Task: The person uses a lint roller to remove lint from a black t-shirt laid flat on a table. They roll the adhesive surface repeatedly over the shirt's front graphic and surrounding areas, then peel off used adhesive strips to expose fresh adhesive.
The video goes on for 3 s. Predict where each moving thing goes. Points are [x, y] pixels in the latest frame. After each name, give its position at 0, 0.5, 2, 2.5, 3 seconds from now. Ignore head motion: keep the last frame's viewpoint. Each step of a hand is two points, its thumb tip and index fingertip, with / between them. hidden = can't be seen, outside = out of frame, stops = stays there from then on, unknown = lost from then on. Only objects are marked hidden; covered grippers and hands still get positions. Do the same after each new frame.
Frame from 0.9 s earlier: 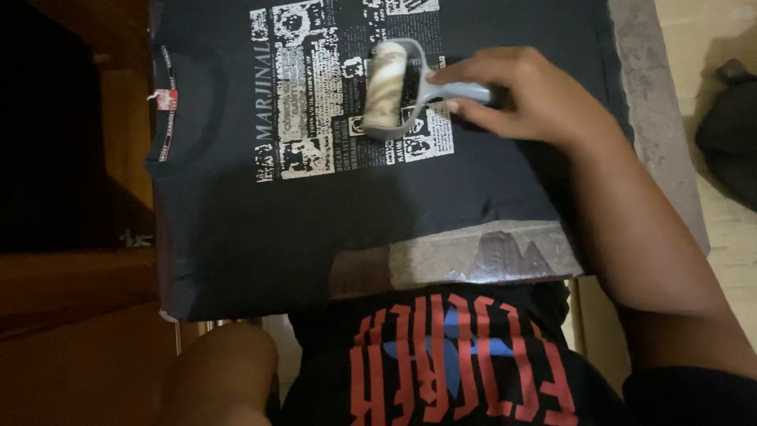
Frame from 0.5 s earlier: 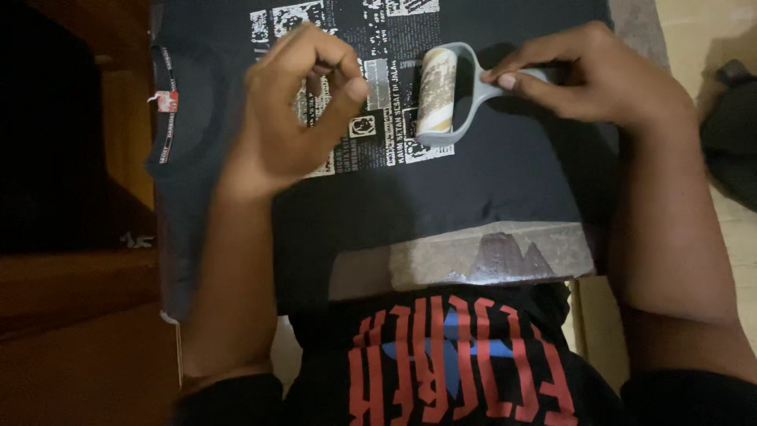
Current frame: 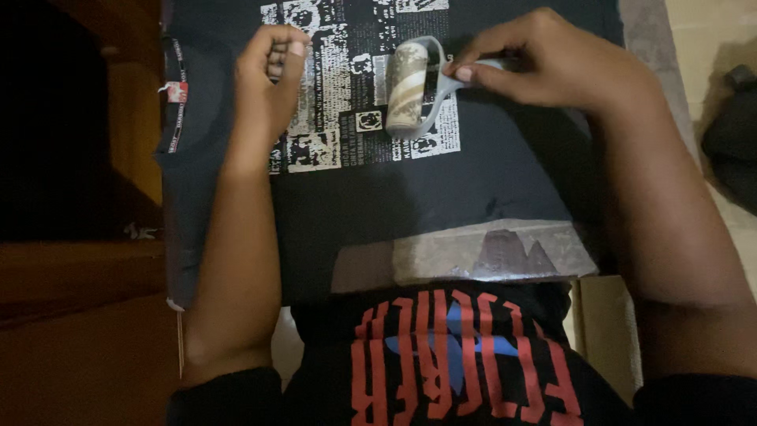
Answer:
gray lint roller: [431, 85] [334, 75] [301, 69] [386, 63] [309, 69]
left hand: [296, 45]/[305, 42] [234, 34]/[291, 27] [188, 25]/[252, 27] [217, 29]/[268, 39] [217, 25]/[266, 35]
right hand: [467, 81]/[459, 73] [350, 61]/[342, 54] [329, 67]/[310, 57] [413, 40]/[400, 34] [348, 55]/[326, 50]

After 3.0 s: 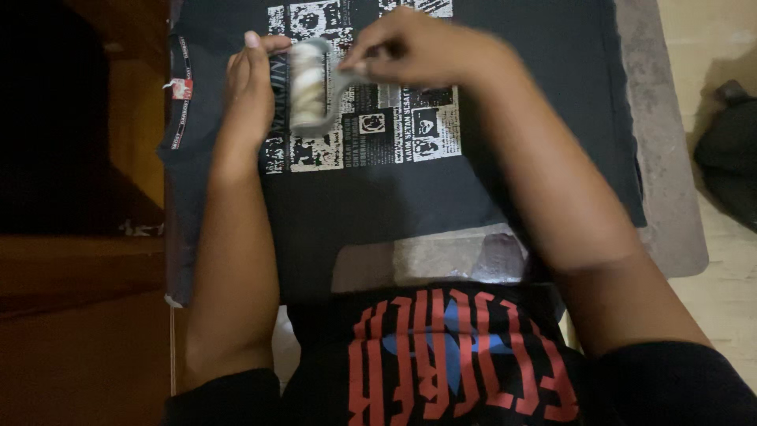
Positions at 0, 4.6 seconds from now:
left hand: [241, 37]/[284, 48] [259, 47]/[281, 37]

